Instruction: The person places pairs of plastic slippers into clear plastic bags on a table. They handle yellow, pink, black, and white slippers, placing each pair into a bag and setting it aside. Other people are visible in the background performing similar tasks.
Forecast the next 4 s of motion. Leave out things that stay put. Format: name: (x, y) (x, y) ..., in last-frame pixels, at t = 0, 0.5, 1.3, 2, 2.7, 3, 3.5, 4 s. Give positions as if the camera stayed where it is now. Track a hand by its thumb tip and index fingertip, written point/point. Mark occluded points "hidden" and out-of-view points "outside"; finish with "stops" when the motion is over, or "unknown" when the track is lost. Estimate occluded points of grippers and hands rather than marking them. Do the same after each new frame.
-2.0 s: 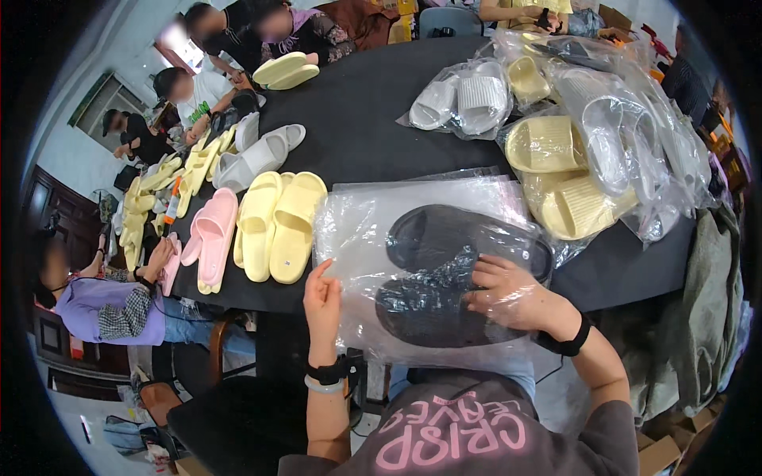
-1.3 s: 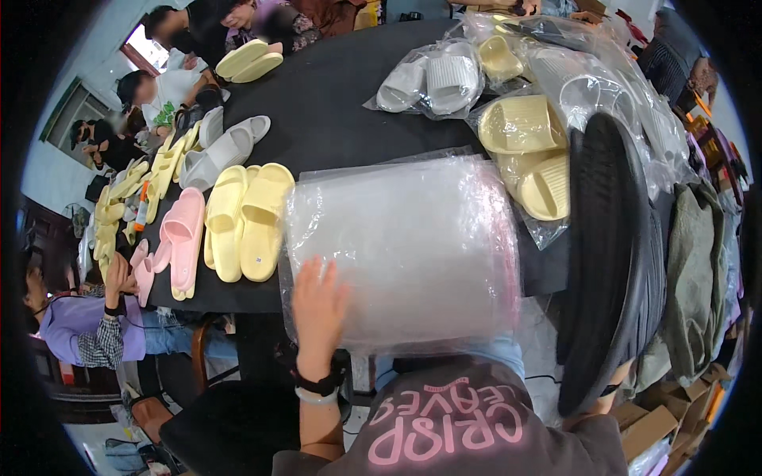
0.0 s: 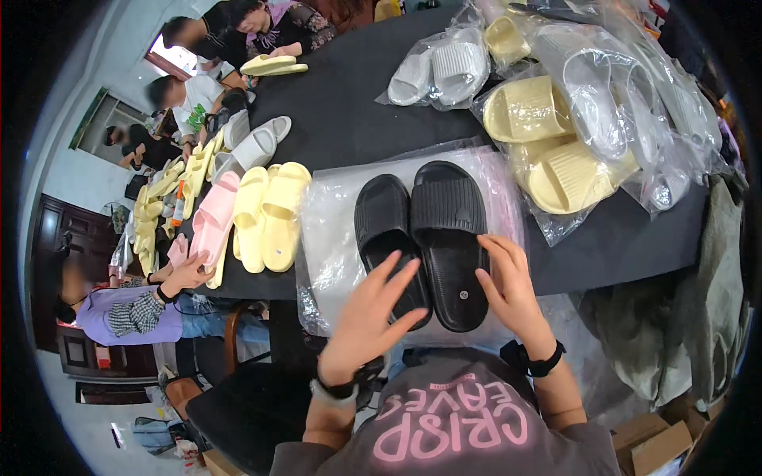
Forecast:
pair of black slippers: (423, 244) (414, 241) (214, 222) (195, 226) stops
pair of pale yellow slippers: (270, 217) (270, 217) (270, 217) (266, 209) (247, 209) (244, 216) stops
left hand: (421, 319)/(414, 264) (409, 258)/(397, 235) (219, 219)/(209, 210) (296, 231)/(281, 211) (285, 231)/(273, 218) (310, 272)/(297, 252) (327, 269)/(299, 242) unknown
right hand: (482, 273)/(483, 239) (486, 271)/(493, 237) (489, 271)/(497, 235) (486, 273)/(493, 237) (482, 274)/(487, 240) (499, 278)/(506, 240) (484, 274)/(511, 229) (475, 276)/(501, 237)

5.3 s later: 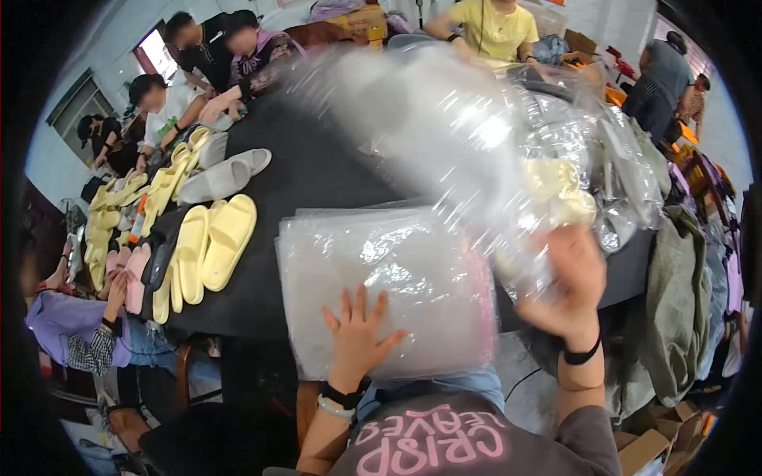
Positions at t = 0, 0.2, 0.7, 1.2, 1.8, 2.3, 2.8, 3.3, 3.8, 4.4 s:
pair of light grey slippers: (441, 137) (397, 276) (392, 289) (389, 296) (389, 296) (389, 296) (386, 299) (461, 307) (579, 311) (410, 292)
clear plastic bag: (446, 155) (399, 281) (399, 296) (401, 297) (400, 299) (397, 296) (391, 296) (402, 298) (396, 292) (389, 293)
left hand: (404, 331)/(382, 293) (396, 346)/(386, 312) (303, 330)/(297, 304) (306, 324)/(301, 309) (320, 315)/(311, 292) (329, 310)/(321, 285) (334, 311)/(327, 287) (353, 314)/(331, 287) (345, 313)/(332, 287) (329, 314)/(318, 291)
right hand: (523, 281)/(522, 225) (440, 360)/(409, 344) (460, 359)/(464, 324) (471, 318)/(474, 319) (441, 324)/(468, 324) (487, 306)/(478, 312) (390, 323)/(374, 312) (481, 340)/(471, 330) (562, 346)/(558, 326) (407, 331)/(399, 304)

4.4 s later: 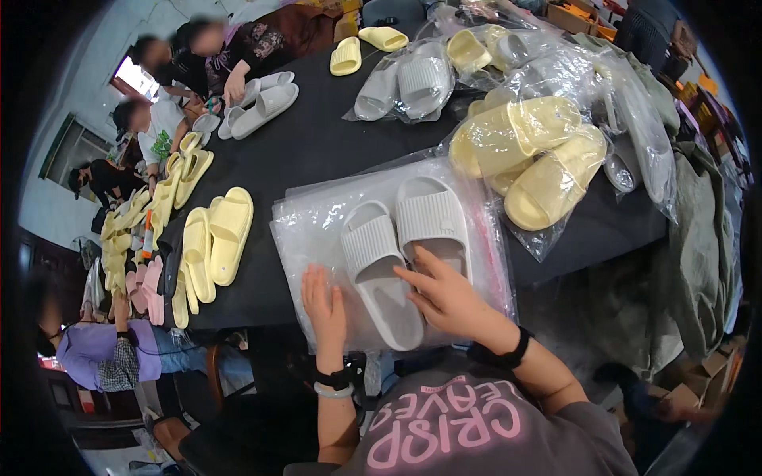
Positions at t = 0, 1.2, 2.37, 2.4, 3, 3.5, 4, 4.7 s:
pair of light grey slippers: (407, 256) (212, 223) (199, 217) stops
stack of clear plastic bags: (391, 252) (391, 252) (391, 252) (391, 252) (389, 262) (359, 234) stops
clear plastic bag: (393, 256) (393, 256) (393, 256) (393, 256) (389, 264) (359, 236) stops
left hand: (336, 289)/(321, 268) (205, 224)/(202, 220) (302, 299)/(278, 289) (302, 305)/(279, 297) (308, 313)/(311, 304) (278, 283)/(281, 274) (290, 289)/(260, 258) (354, 268)/(335, 239)
right hand: (412, 297)/(399, 269) (473, 274)/(480, 240) (479, 283)/(499, 244) (480, 283)/(499, 244) (477, 283)/(498, 244) (434, 243)/(443, 201) (441, 247)/(436, 221) (434, 255)/(430, 224)

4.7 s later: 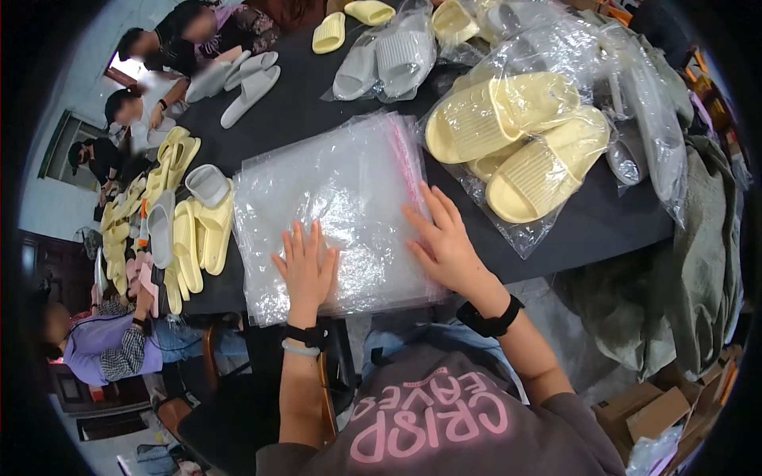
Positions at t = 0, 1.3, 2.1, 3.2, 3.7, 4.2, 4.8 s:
pair of yellow slippers: (524, 140) (505, 82) (317, 222) (317, 221) (312, 224) (350, 216) (366, 198)
clear plastic bag: (524, 138) (536, 92) (331, 222) (314, 227) (310, 232) (315, 227) (296, 233)
left hand: (333, 253)/(314, 223) (350, 249)/(328, 221) (346, 272)/(334, 237) (259, 276)/(250, 261) (279, 250)/(275, 233) (288, 251)/(279, 233) (315, 258)/(289, 234)
right hand: (408, 244)/(403, 212) (587, 89)/(573, 83) (413, 196)/(420, 150) (429, 262)/(421, 261) (369, 244)/(335, 227) (379, 230)/(349, 219) (426, 270)/(420, 232)

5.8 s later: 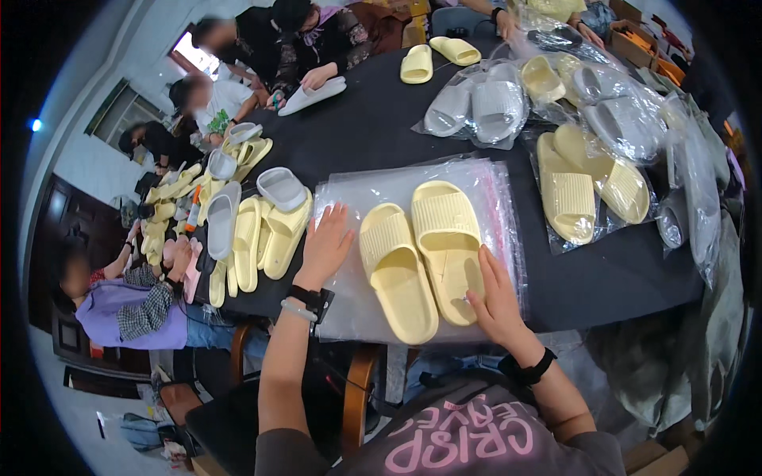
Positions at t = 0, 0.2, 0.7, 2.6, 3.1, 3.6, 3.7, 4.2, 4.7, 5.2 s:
pair of yellow slippers: (423, 259) (423, 259) (425, 261) (194, 214) (194, 214) hidden hidden hidden hidden hidden
pair of yellow slippers: (591, 182) (591, 182) (591, 182) (591, 182) (591, 182) (591, 182) (591, 182) (593, 199) (491, 225) (397, 248)
clear plastic bag: (591, 186) (591, 186) (591, 186) (591, 186) (591, 186) (591, 186) (591, 186) (593, 203) (496, 235) (417, 265)
left hand: (349, 233)/(343, 207) (350, 236)/(343, 210) (431, 279)/(428, 252) (284, 227)/(272, 211) (328, 280)/(309, 255) (326, 282)/(307, 251) (345, 293)/(335, 260) (389, 296)/(380, 266) (400, 302)/(384, 269) (398, 305)/(387, 277)
right hand: (469, 293)/(483, 251) (470, 292)/(485, 249) (480, 288)/(491, 248) (468, 293)/(479, 254) (474, 294)/(491, 247) (493, 284)/(516, 240) (522, 264)/(541, 223) (574, 202)/(579, 188) (560, 171)/(542, 154) (513, 286)/(521, 265)

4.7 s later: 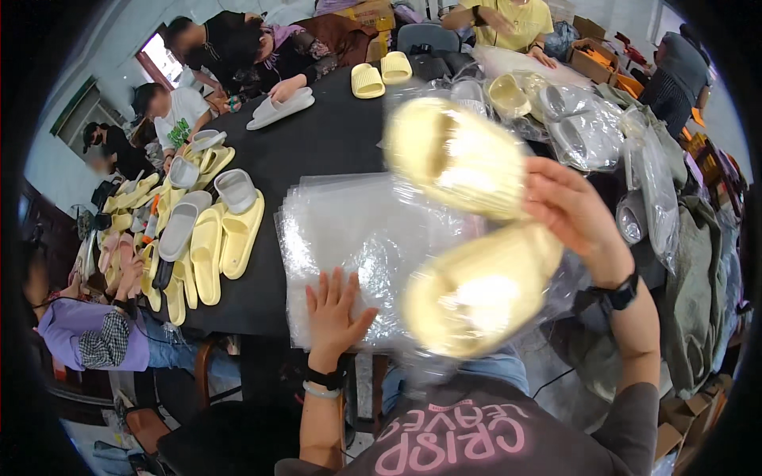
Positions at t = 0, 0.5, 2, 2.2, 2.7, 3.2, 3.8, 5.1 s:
pair of yellow slippers: (474, 226) (378, 253) (383, 250) (377, 250) (447, 251) (575, 211) (390, 260) (191, 222)
clear plastic bag: (479, 236) (398, 269) (406, 265) (401, 263) (400, 271) (395, 263) stops
left hand: (373, 311)/(356, 278) (372, 314)/(359, 286) (307, 324)/(308, 311) (308, 331)/(314, 318) (302, 337)/(308, 328) (293, 341)/(298, 328) (352, 313)/(324, 280) (193, 210)/(187, 200)
right hand: (536, 176)/(518, 162) (491, 285)/(496, 265) (391, 278)/(373, 261) (383, 274)/(367, 262) (470, 267)/(456, 258) (611, 248)/(598, 231) (393, 291)/(386, 259) (451, 308)/(446, 278)

